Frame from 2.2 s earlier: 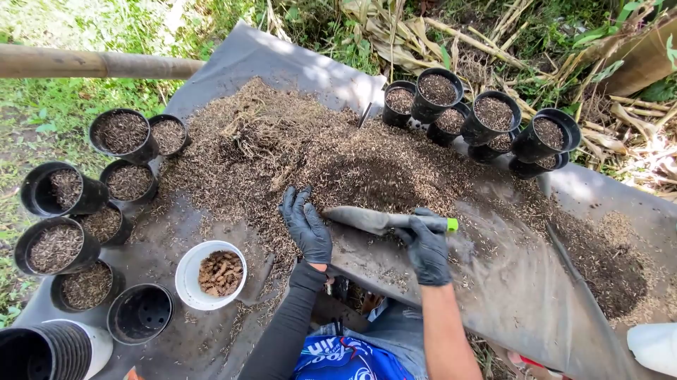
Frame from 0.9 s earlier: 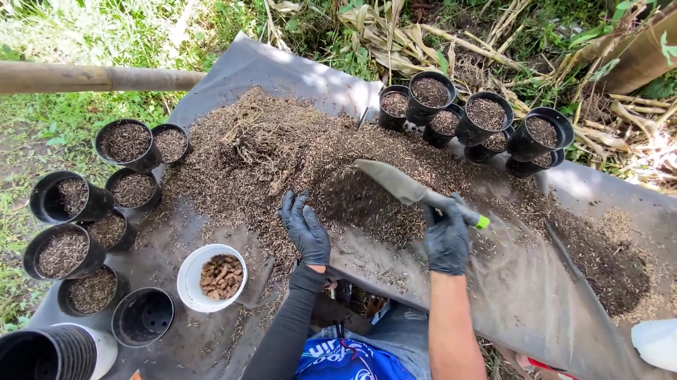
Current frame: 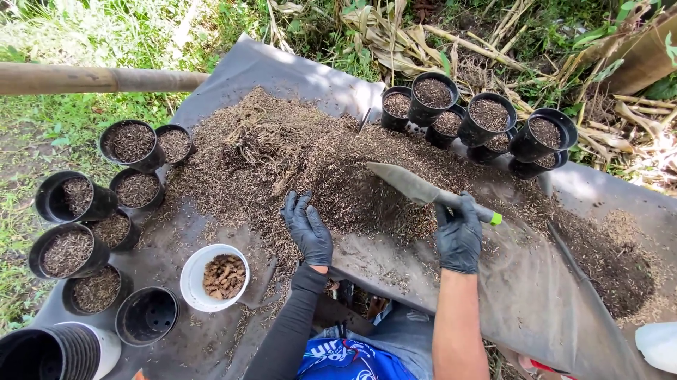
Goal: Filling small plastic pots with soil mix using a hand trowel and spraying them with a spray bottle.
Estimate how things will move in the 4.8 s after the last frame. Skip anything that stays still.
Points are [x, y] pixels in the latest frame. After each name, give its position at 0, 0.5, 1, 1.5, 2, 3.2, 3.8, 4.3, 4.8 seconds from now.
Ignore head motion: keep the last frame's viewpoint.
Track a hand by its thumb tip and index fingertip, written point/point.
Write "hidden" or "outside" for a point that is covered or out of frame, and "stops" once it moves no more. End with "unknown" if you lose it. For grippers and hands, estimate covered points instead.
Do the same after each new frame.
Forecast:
hand trowel with grey and green handle: [434, 194] [412, 229] [446, 209] [421, 242] [419, 243] [419, 241] [456, 250] [465, 243] [457, 244]
small black plastic pot: [30, 359] [30, 359] [30, 359] [30, 359] [30, 359] [127, 331] [339, 253] [356, 247] [357, 244]
left hand: [310, 207]/[310, 196] [311, 207]/[311, 195] [318, 209]/[315, 196] [336, 217]/[335, 207] [245, 301]/[233, 295] [163, 316]/[49, 371] [363, 271]/[313, 232] [376, 265]/[335, 224] [374, 268]/[328, 214]
right hand: [463, 197]/[463, 193] [432, 220]/[436, 215] [477, 212]/[475, 206] [449, 235]/[452, 228] [448, 234]/[449, 228] [449, 235]/[450, 228] [483, 246]/[489, 246] [485, 242]/[494, 237] [456, 241]/[464, 233]

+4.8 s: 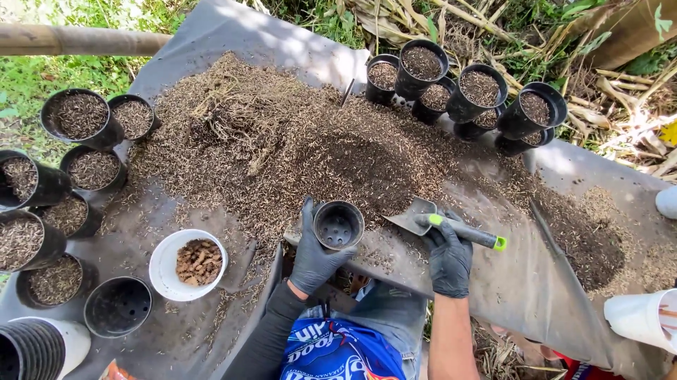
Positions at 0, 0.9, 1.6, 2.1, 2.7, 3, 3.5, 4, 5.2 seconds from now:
hand trowel with grey and green handle: [439, 223] [418, 220] [444, 230] [433, 219] [440, 222] [420, 225] [430, 227] [397, 225] [431, 226]
left hand: [355, 249]/[307, 194] [361, 244]/[336, 199] [355, 248]/[320, 199] stops
right hand: [439, 220]/[447, 212] [430, 219]/[440, 206] [447, 230]/[460, 215] [439, 215]/[449, 211] [457, 224]/[465, 213] [431, 220]/[441, 209] [439, 224]/[456, 210] [395, 220]/[409, 208] [450, 224]/[460, 213]

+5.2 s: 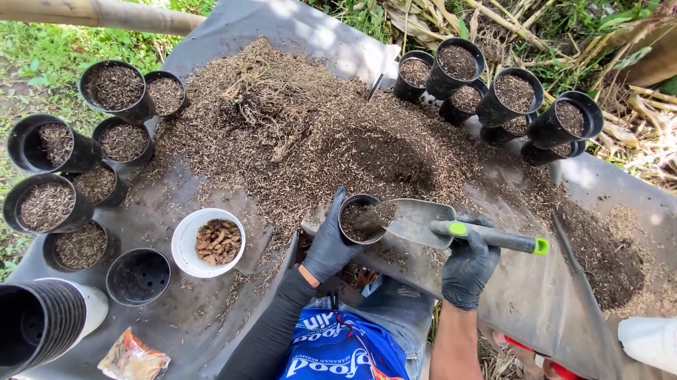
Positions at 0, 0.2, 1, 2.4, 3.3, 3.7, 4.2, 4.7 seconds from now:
hand trowel with grey and green handle: [453, 228] [457, 228] [435, 228] [454, 226] [477, 227] [452, 219] [453, 226] [423, 227]
right hand: [474, 227]/[484, 218] [470, 226]/[488, 219] [436, 224]/[459, 217] [465, 225]/[480, 217] [483, 224]/[498, 222] [467, 215]/[476, 219] [465, 226]/[478, 218] [415, 221]/[436, 217]

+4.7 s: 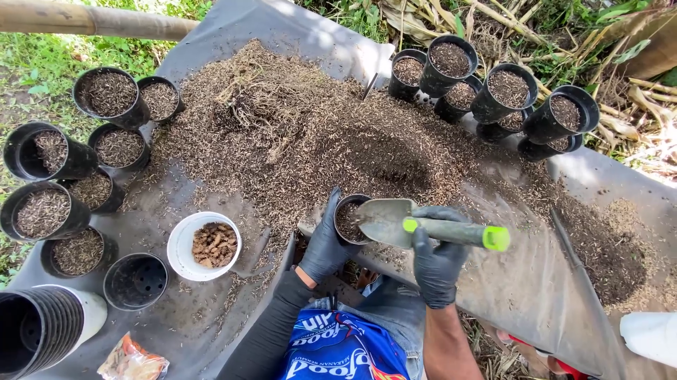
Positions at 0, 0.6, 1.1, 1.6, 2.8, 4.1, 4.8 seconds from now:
hand trowel with grey and green handle: [418, 226] [411, 227] [465, 224] [460, 220] [416, 229] [435, 229] [435, 229]
left hand: [362, 243]/[336, 187] [362, 243]/[336, 187] [368, 240]/[337, 187] [369, 241]/[338, 186] [361, 242]/[336, 186] [362, 239]/[320, 194] [358, 238]/[313, 181]
right hand: [410, 219]/[430, 215] [404, 221]/[413, 218] [468, 219]/[485, 216] [477, 218]/[487, 213] [406, 223]/[423, 221] [449, 255]/[433, 248] [469, 192]/[455, 188]

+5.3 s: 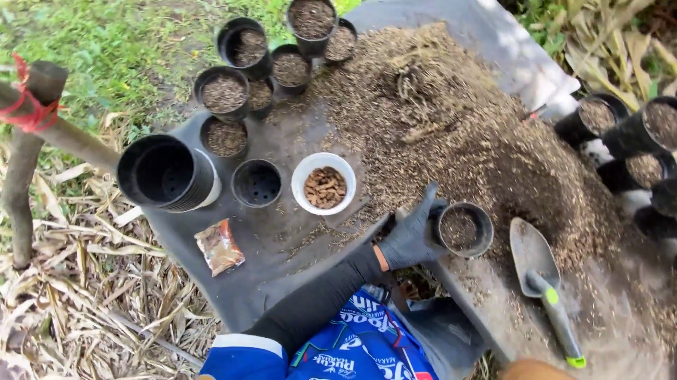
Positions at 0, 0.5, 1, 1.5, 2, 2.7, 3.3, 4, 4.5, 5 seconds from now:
hand trowel with grey and green handle: [546, 289] [546, 289] [546, 289] [546, 289] [546, 289] [546, 289] [546, 289] [546, 289] [536, 290] [524, 285]
small black plastic pot: [464, 229] [457, 228] [455, 226] [450, 228] [453, 229] [453, 228] [453, 230] [456, 232] [459, 234] [452, 233]
small brown rhizome piece: hidden hidden hidden [349, 190] hidden hidden hidden [452, 232] stops
left hand: [462, 264]/[439, 179] [460, 254]/[443, 181] [467, 236]/[443, 169] [429, 229]/[408, 163] [438, 248]/[435, 187] [439, 247]/[437, 183] [440, 248]/[438, 187] [439, 251]/[438, 189] [461, 259]/[450, 193] [455, 259]/[455, 209]

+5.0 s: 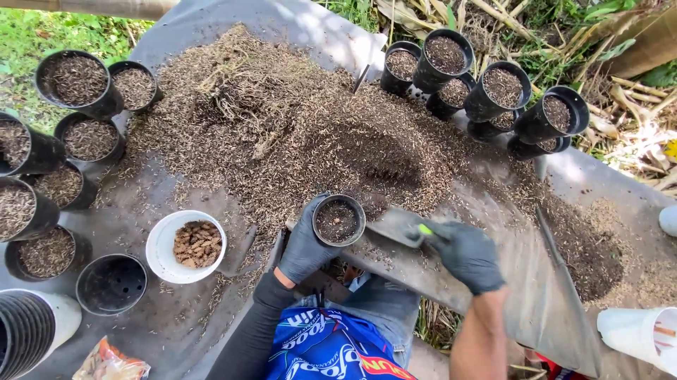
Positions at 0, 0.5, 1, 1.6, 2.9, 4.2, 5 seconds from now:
hand trowel with grey and green handle: [419, 229] [413, 221] [415, 214] [435, 220] [433, 230] [430, 236] [452, 230]
right hand: [430, 241]/[428, 228] [445, 239]/[458, 220] [423, 212]/[421, 202] [449, 221]/[452, 215] [444, 230]/[448, 221] [436, 234]/[442, 225] [462, 230]/[462, 223]

